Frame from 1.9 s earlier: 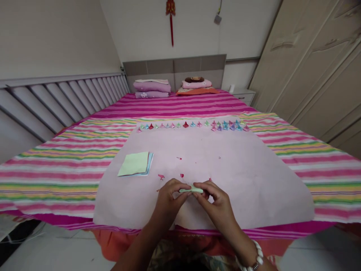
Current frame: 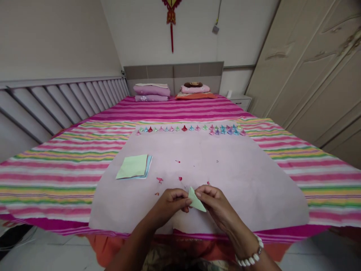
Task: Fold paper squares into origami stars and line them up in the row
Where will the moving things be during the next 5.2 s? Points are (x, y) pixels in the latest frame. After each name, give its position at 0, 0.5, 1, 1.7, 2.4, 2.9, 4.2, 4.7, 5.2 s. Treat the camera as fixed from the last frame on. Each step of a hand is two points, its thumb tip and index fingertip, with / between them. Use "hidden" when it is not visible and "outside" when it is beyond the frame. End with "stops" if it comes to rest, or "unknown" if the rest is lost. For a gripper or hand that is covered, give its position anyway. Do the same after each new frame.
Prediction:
light green paper origami star: (196, 200) (198, 189) (196, 197) (198, 198) (200, 203) (199, 199) (197, 205) (197, 201) (195, 202)
left hand: (192, 200)/(193, 205) (195, 190)/(192, 180) (195, 195)/(197, 189) (199, 200)/(199, 197) (199, 195)/(198, 202) (199, 204)/(192, 194) (197, 205)/(197, 203) (198, 206)/(194, 205) (196, 202)/(190, 192)
right hand: (195, 192)/(195, 197) (197, 189)/(197, 191) (199, 194)/(196, 192) (199, 202)/(199, 201) (196, 211)/(201, 204) (202, 202)/(206, 196) (200, 205)/(200, 203) (199, 207)/(199, 207) (198, 204)/(201, 187)

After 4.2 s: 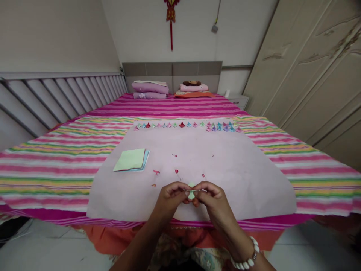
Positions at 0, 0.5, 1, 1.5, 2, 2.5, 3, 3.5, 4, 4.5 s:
light green paper origami star: (191, 192) (191, 188) (190, 190) (190, 183) (194, 190) (190, 189) (191, 192) (193, 188) (195, 191) (192, 188)
left hand: (191, 192)/(191, 190) (192, 192)/(189, 192) (191, 189)/(185, 181) (189, 187)/(184, 184) (191, 192)/(195, 195) (191, 190)/(190, 186) (190, 188)/(190, 187) (192, 189)/(193, 183) (192, 192)/(197, 186) (194, 192)/(193, 192)
right hand: (194, 191)/(194, 190) (193, 193)/(193, 193) (192, 191)/(195, 176) (194, 190)/(196, 174) (194, 192)/(194, 191) (192, 191)/(192, 189) (193, 188)/(192, 187) (196, 188)/(194, 183) (196, 187)/(196, 184) (195, 187)/(192, 183)

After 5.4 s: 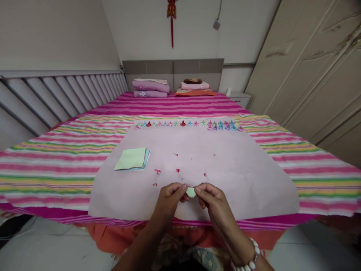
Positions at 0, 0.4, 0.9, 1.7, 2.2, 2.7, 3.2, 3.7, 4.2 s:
light green paper origami star: (191, 192) (190, 191) (193, 182) (186, 168) stops
left hand: (188, 185)/(191, 193) (186, 182)/(187, 191) (189, 185)/(191, 182) (184, 166)/(188, 166) (181, 166)/(184, 165) (180, 165)/(182, 164) (179, 168)/(184, 167) (179, 168)/(185, 166) (182, 168)/(187, 168)
right hand: (195, 187)/(196, 195) (193, 186)/(193, 186) (195, 177)/(196, 181) (188, 164)/(187, 167) (188, 165)/(186, 167) (188, 165)/(187, 167) (191, 167)/(187, 167) stops

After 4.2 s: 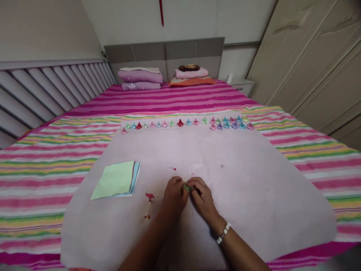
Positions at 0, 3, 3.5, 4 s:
light green paper origami star: (187, 187) (205, 125) stops
right hand: (193, 188)/(186, 188) (207, 153)/(203, 155) (219, 128)/(220, 129) (195, 156)/(193, 159)

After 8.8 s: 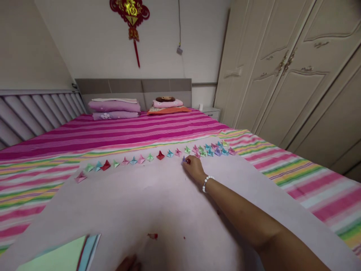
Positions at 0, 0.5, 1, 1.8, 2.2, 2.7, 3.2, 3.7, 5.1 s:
purple origami star: (184, 160) (192, 155) (190, 158) stops
light green paper square: (54, 258) (54, 258) (54, 258) (54, 258) (54, 258) (54, 258) (54, 258) outside outside
right hand: (184, 162)/(184, 163) (191, 154)/(192, 151) (190, 157)/(191, 155) outside outside outside outside outside outside

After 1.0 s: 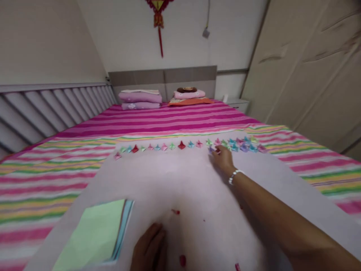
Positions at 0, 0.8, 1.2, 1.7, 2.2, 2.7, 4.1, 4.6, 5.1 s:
light green paper square: (93, 233) (93, 233) (93, 233) (93, 233) (93, 233) (93, 235) outside hidden hidden
left hand: (163, 247)/(164, 233) (116, 249)/(109, 232) (107, 246)/(107, 232) (118, 237)/(107, 226) (118, 241)/(109, 228) (105, 260)/(108, 240) (71, 270)/outside outside outside
right hand: (211, 149)/(212, 147) (186, 244)/(181, 241) (185, 246)/(181, 243) (184, 246)/(181, 241) (185, 246)/(182, 242) (185, 246)/(181, 241) (188, 254)/(184, 255) outside unknown

